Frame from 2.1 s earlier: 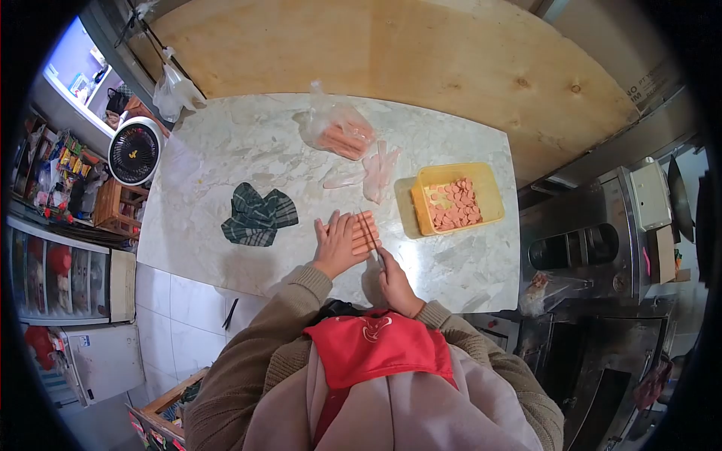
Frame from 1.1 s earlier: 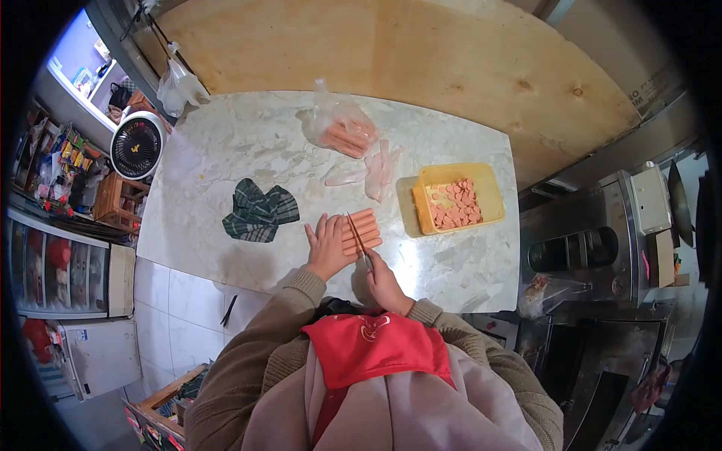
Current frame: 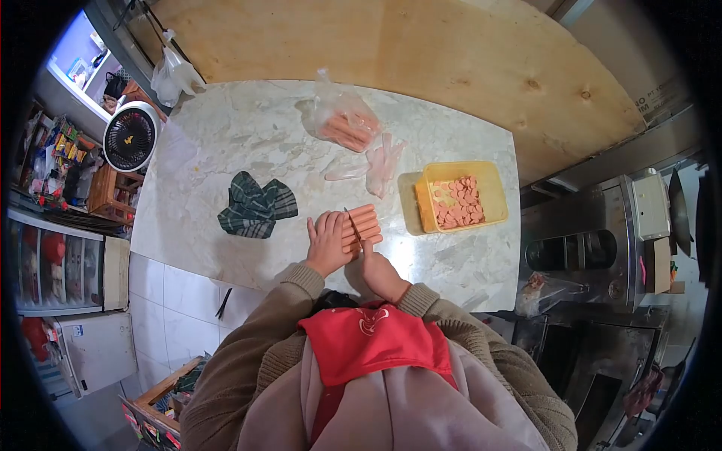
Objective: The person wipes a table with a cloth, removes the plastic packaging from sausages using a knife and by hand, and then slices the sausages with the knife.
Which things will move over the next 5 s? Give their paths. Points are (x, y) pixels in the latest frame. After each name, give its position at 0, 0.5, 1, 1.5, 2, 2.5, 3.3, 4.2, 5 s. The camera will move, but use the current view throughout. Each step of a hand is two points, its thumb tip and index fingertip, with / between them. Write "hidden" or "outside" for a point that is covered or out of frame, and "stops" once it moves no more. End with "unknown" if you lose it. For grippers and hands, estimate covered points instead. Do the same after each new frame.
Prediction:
kitchen knife: (359, 238) (362, 245) (359, 237) (378, 262) (393, 282) (425, 304) (395, 366) (433, 350) (412, 314)
row of sausages: (354, 229) (354, 229) (350, 228) (337, 222) (329, 217) stops
left hand: (355, 251)/(342, 214) (354, 252)/(342, 214) (355, 248)/(340, 212) (344, 236)/(331, 198) (362, 248)/(379, 225) (380, 259)/(386, 237) outside/(511, 446) outside (495, 378)/(505, 371)
right hand: (364, 262)/(365, 244) (367, 271)/(368, 251) (364, 259)/(363, 247) (395, 292)/(393, 268) (411, 312)/(407, 288) (441, 329)/(436, 307) (415, 385)/(409, 367) (446, 369)/(442, 352) (426, 335)/(420, 316)

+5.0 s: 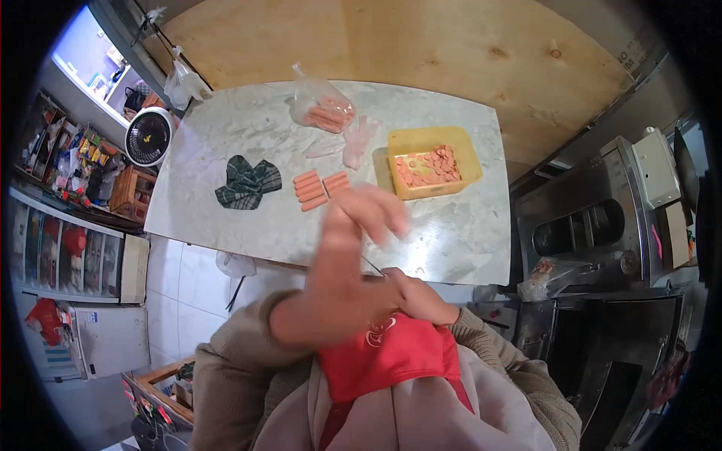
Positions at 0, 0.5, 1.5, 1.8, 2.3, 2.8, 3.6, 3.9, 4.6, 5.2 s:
kitchen knife: (375, 268) (367, 245) (365, 222) (365, 225) (367, 227) (370, 224) (370, 224) (370, 224) (369, 226) (375, 247)
left hand: (393, 276)/(377, 242) (332, 206)/(345, 186) (360, 221)/(359, 198) (359, 221)/(358, 200) (360, 221)/(360, 199) (363, 221)/(361, 199) (364, 222)/(362, 202) (363, 221)/(361, 203) (363, 221)/(361, 203) (359, 218)/(361, 195)
right hand: (390, 292)/(384, 272) (371, 273)/(374, 252) (363, 250)/(371, 228) (363, 250)/(371, 228) (365, 250)/(374, 231) (369, 249)/(378, 236) (371, 247)/(375, 244) (369, 247)/(375, 244) (370, 244)/(374, 243) (375, 273)/(383, 270)

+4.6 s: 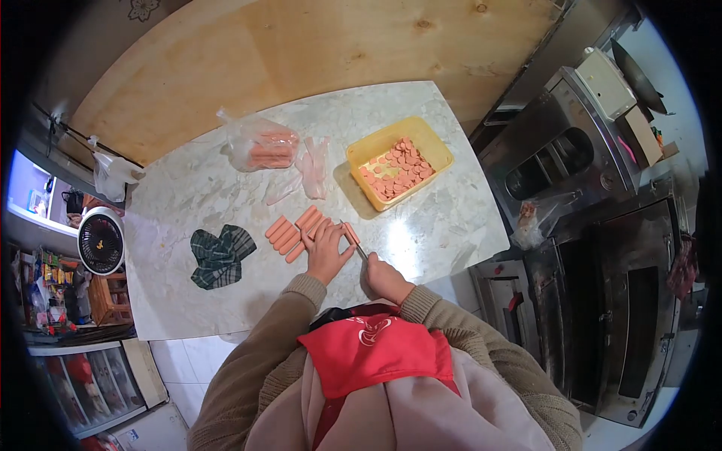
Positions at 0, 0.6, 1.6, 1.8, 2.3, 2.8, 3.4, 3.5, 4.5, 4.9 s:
kitchen knife: (360, 250) (377, 270) (365, 267) (362, 265) (361, 262) (358, 264) (352, 261) stops
left hand: (352, 248)/(343, 231) (348, 247)/(341, 224) (343, 262)/(335, 236) (336, 252)/(324, 229) (341, 260)/(330, 238) (349, 263)/(334, 241) (347, 263)/(326, 242) (347, 263)/(327, 243) unknown
right hand: (369, 268)/(372, 264) (388, 296)/(394, 289) (375, 292)/(380, 285) (373, 291)/(378, 284) (370, 286)/(376, 279) (366, 284)/(372, 278) (361, 284)/(368, 278) stops

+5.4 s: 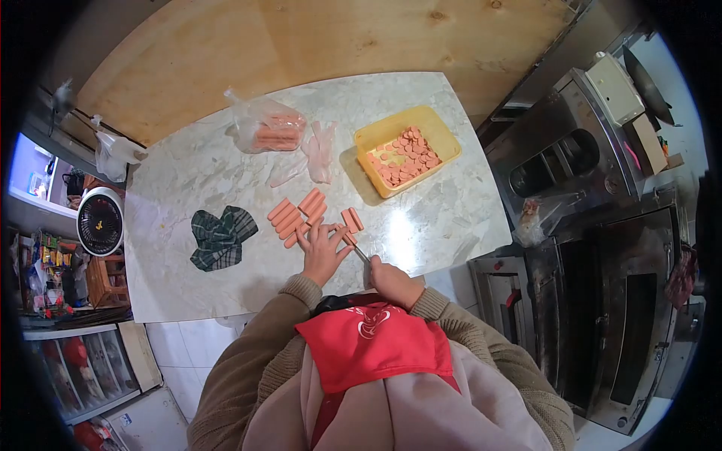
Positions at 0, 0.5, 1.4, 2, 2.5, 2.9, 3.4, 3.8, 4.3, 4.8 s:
kitchen knife: (360, 253) (389, 268) (402, 241) (440, 257) stops
right hand: (372, 273)/(377, 268) (413, 281)/(410, 275) (412, 255)/(409, 241) outside (227, 66)/(263, 6) (411, 191)/(406, 94) (353, 432)/(331, 398) (380, 442)/(369, 415) (336, 425)/(323, 394) outside/(413, 448)

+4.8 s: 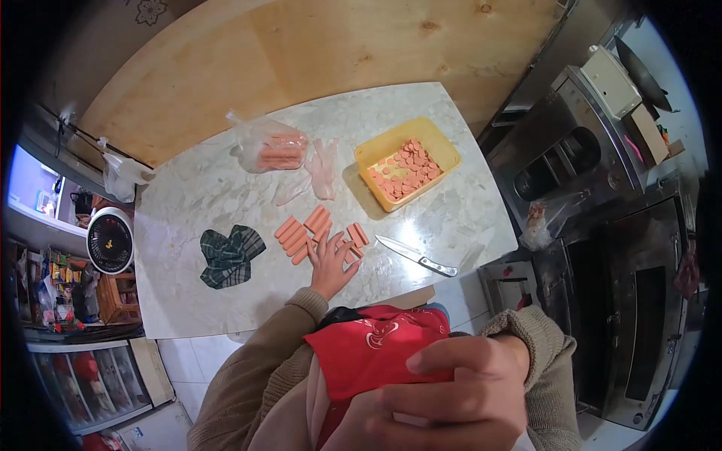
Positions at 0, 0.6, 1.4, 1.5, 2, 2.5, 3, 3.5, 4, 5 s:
left hand: (357, 264)/(350, 244) (356, 264)/(350, 245) (353, 262)/(348, 241) (353, 261)/(347, 241) (351, 260)/(346, 240) (355, 263)/(343, 234) (354, 255)/(347, 227) (355, 249)/(349, 226) (355, 251)/(357, 232) (358, 252)/(362, 238)
right hand: outside outside (350, 238)/(354, 232) (349, 238)/(353, 231) (350, 239)/(353, 233) (348, 240)/(349, 236) (354, 236)/(355, 228) (361, 238)/(358, 229) (369, 244)/(364, 231) (459, 290)/(465, 276)

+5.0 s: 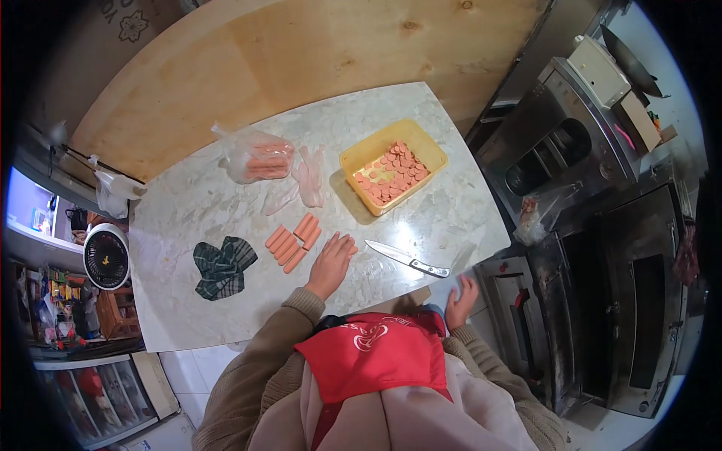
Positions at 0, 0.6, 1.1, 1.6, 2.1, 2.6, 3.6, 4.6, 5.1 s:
kitchen knife: (407, 259) (382, 266) (371, 275) (365, 261) stops
right hand: (452, 291)/(458, 276) (393, 285)/(390, 274) (381, 293)/(379, 281) (375, 281)/(373, 267) stops

